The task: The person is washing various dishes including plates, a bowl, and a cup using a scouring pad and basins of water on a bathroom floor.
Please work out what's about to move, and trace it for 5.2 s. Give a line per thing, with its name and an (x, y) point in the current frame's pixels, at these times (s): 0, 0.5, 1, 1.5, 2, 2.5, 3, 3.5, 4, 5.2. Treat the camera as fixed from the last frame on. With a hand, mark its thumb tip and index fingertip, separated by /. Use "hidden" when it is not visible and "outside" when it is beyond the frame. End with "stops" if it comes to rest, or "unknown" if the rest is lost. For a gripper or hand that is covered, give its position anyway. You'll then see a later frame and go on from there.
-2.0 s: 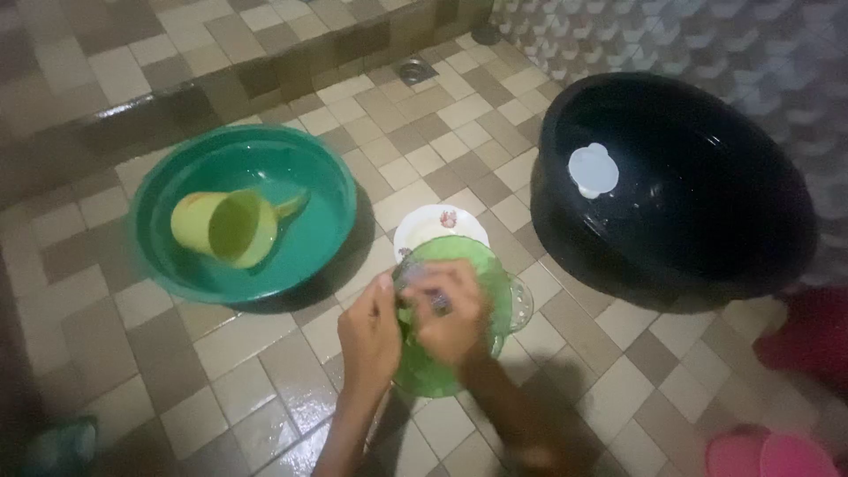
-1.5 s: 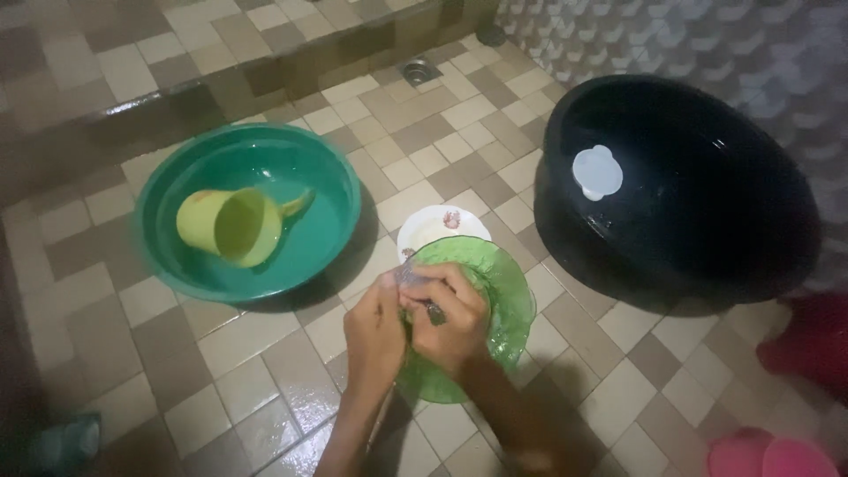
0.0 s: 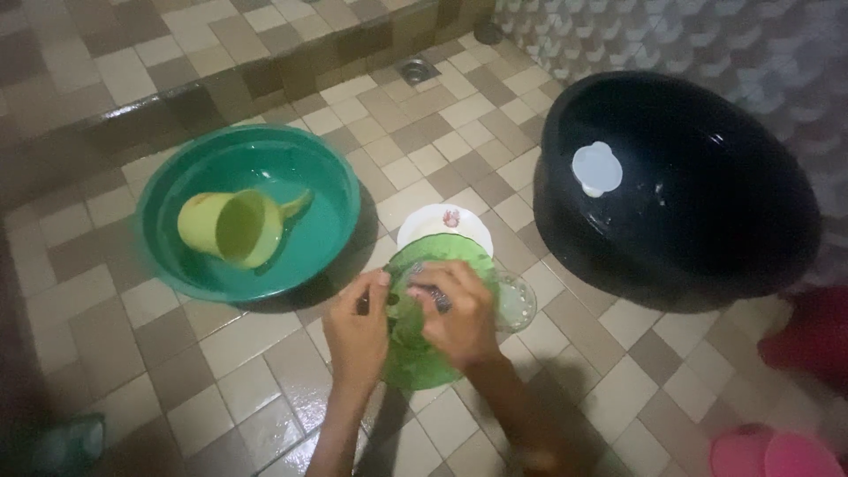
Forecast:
green glass plate: (431, 311) (374, 269) (363, 260) (381, 261) (365, 272) (440, 310) (398, 300) (397, 289) (436, 304) (377, 278)
steel scouring pad: (429, 291) (410, 316) (401, 328) (444, 295) (423, 285) (412, 279) (440, 276) (389, 327) (405, 310) (487, 257)
left hand: (381, 278)/(381, 275) (306, 273)/(313, 267) (305, 282)/(301, 270) (332, 278)/(321, 260) (322, 279)/(305, 265) (380, 277)/(386, 282) (344, 272)/(349, 274) (335, 271)/(337, 272) (374, 277)/(380, 290) (296, 276)/(311, 295)
right hand: (417, 291)/(417, 278) (401, 321)/(398, 313) (389, 325)/(388, 326) (421, 289)/(424, 281) (424, 294)/(418, 291) (417, 292)/(403, 281) (437, 287)/(426, 282) (388, 340)/(381, 337) (399, 320)/(391, 314) (466, 247)/(468, 241)

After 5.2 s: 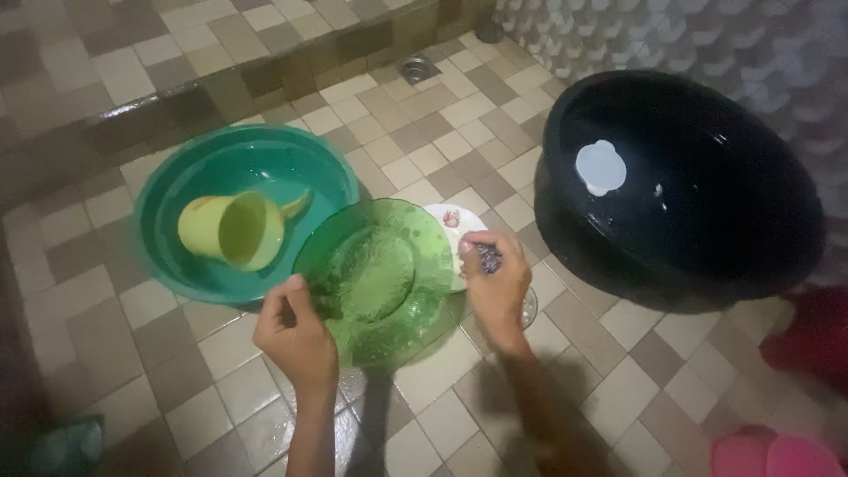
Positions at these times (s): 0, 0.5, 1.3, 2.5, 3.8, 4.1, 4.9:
green glass plate: (376, 281) (401, 286) (453, 281) (426, 309) (419, 306) (418, 309) (434, 313)
steel scouring pad: (488, 258) (468, 268) (519, 252) (500, 299) (509, 300) (513, 297) (422, 307)
left hand: (294, 280)/(310, 298) (341, 280)/(335, 279) (477, 350)/(479, 303) (373, 295)/(394, 288) (364, 290)/(384, 284) (365, 291)/(389, 288) (385, 297)/(415, 308)
right hand: (466, 249)/(469, 243) (455, 264)/(448, 239) (492, 257)/(500, 235) (494, 306)/(489, 293) (511, 309)/(507, 288) (505, 302)/(506, 291) (404, 291)/(405, 278)

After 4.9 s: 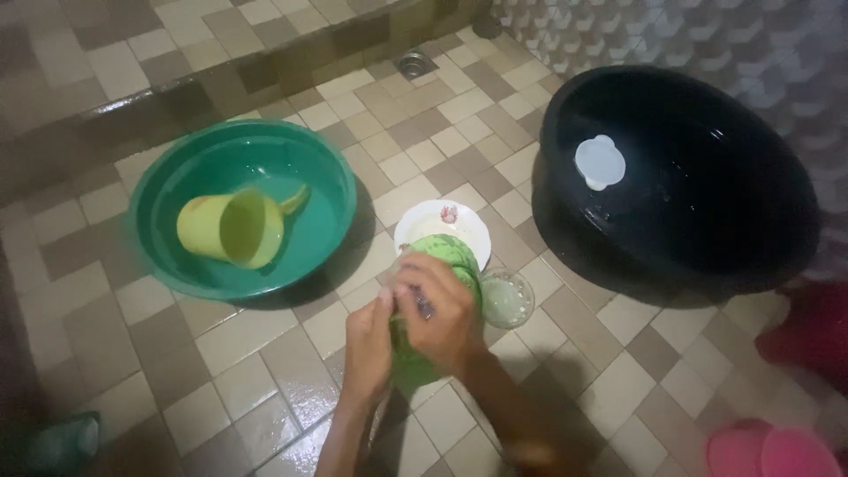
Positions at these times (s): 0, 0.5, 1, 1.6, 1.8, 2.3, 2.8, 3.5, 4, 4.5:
green glass plate: (432, 307) (443, 306) (433, 292) (422, 284) (422, 302) (404, 297) (385, 289) (390, 287) (382, 280) (402, 269)
steel scouring pad: (420, 301) (420, 315) (408, 331) (394, 316) (444, 276) (445, 278) (436, 293) (447, 285) (410, 322) (389, 325)
left hand: (384, 292)/(414, 303) (395, 298)/(414, 321) (378, 296)/(406, 311) (366, 292)/(398, 299) (378, 294)/(409, 298) (347, 287)/(377, 299) (318, 280)/(346, 306) (327, 273)/(348, 305) (305, 272)/(338, 293) (335, 275)/(359, 296)
right hand: (403, 285)/(404, 273) (404, 293)/(403, 285) (390, 311)/(389, 301) (389, 323)/(386, 311) (426, 272)/(427, 255) (430, 272)/(434, 250) (421, 293)/(425, 280) (436, 279)/(437, 262) (398, 318)/(399, 297) (374, 338)/(373, 323)

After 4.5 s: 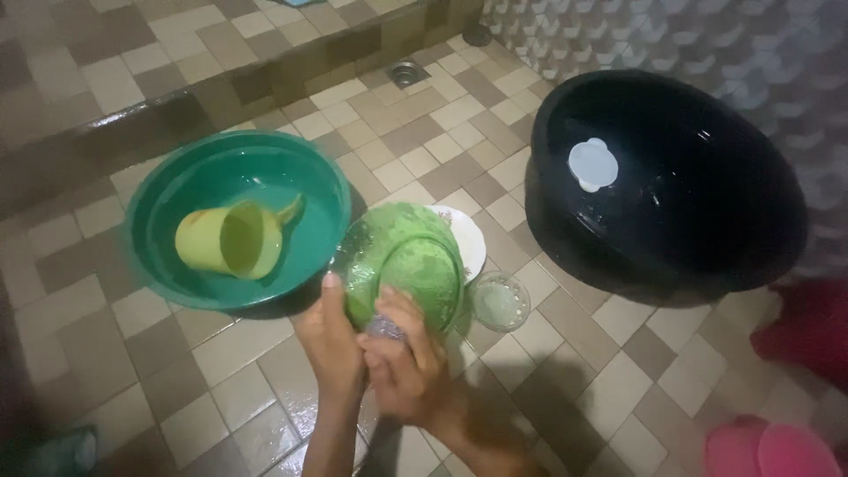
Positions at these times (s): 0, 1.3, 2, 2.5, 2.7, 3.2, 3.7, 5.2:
green glass plate: (398, 274) (472, 319) (463, 316) (438, 300) (424, 291) (394, 289) (402, 296) (410, 317)
steel scouring pad: (386, 330) (487, 246) (462, 246) (504, 240) (486, 237) (396, 302) (425, 258) (455, 263)
left hand: (331, 282)/(355, 302) (414, 290)/(442, 295) (402, 289)/(433, 297) (363, 287)/(397, 284) (354, 290)/(390, 285) (335, 287)/(371, 294) (348, 286)/(376, 313) (371, 286)/(375, 330)
right hand: (371, 344)/(370, 329) (480, 207)/(484, 229) (447, 222)/(458, 244) (506, 199)/(501, 219) (504, 213)/(487, 219) (396, 307)/(393, 279) (421, 262)/(423, 237) (450, 253)/(445, 243)

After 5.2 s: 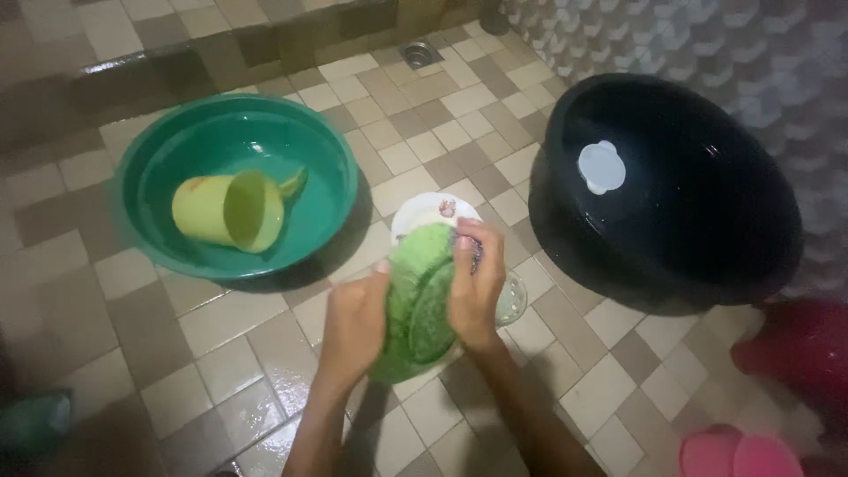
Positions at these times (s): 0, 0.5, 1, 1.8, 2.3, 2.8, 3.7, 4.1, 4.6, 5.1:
green glass plate: (417, 302) (389, 272) (419, 302) (406, 291) (368, 262) (429, 305) (432, 303) (365, 261) (423, 263) (425, 309)
steel scouring pad: (469, 250) (386, 336) (464, 249) (473, 252) (402, 338) (437, 275) (432, 265) (429, 294) (400, 312) (469, 269)
left hand: (381, 267)/(381, 312) (316, 255)/(340, 289) (366, 265)/(382, 299) (334, 261)/(366, 288) (270, 252)/(307, 242) (377, 278)/(397, 315) (365, 277)/(399, 300) (265, 251)/(299, 235) (343, 265)/(379, 280) (382, 284)/(384, 328)
right hand: (465, 240)/(460, 229) (371, 347)/(377, 344) (460, 252)/(459, 233) (469, 245)/(467, 228) (381, 351)/(387, 351) (430, 278)/(431, 258) (426, 265)/(423, 243) (412, 317)/(413, 303) (388, 331)/(386, 307) (448, 250)/(450, 232)

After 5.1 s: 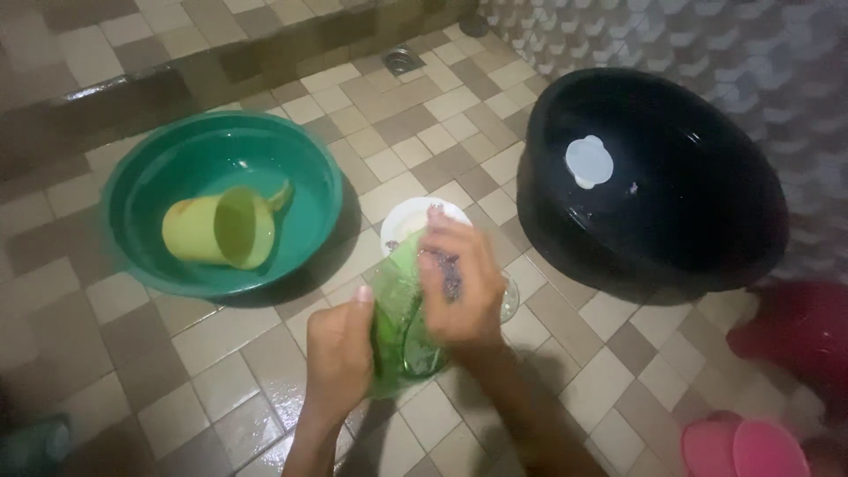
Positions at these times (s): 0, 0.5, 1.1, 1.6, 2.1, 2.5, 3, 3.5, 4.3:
green glass plate: (408, 315) (440, 320) (352, 276) (394, 301) (364, 283) (404, 307) (387, 285) (408, 281) (390, 260)
steel scouring pad: (447, 274) (409, 303) (434, 292) (384, 281) (415, 308) (400, 274) (485, 259) (486, 264) (428, 302)
left hand: (364, 293)/(369, 337) (372, 299)/(399, 332) (255, 288)/(296, 263) (326, 286)/(367, 294) (278, 285)/(315, 274) (335, 287)/(368, 295) (285, 273)/(311, 268) (357, 268)/(329, 247) (357, 285)/(355, 263)
right hand: (425, 257)/(425, 239) (399, 299)/(395, 282) (424, 293)/(430, 265) (378, 282)/(376, 256) (407, 305)/(407, 283) (393, 273)/(393, 251) (470, 266)/(447, 252) (462, 274)/(450, 250) (398, 324)/(401, 294)

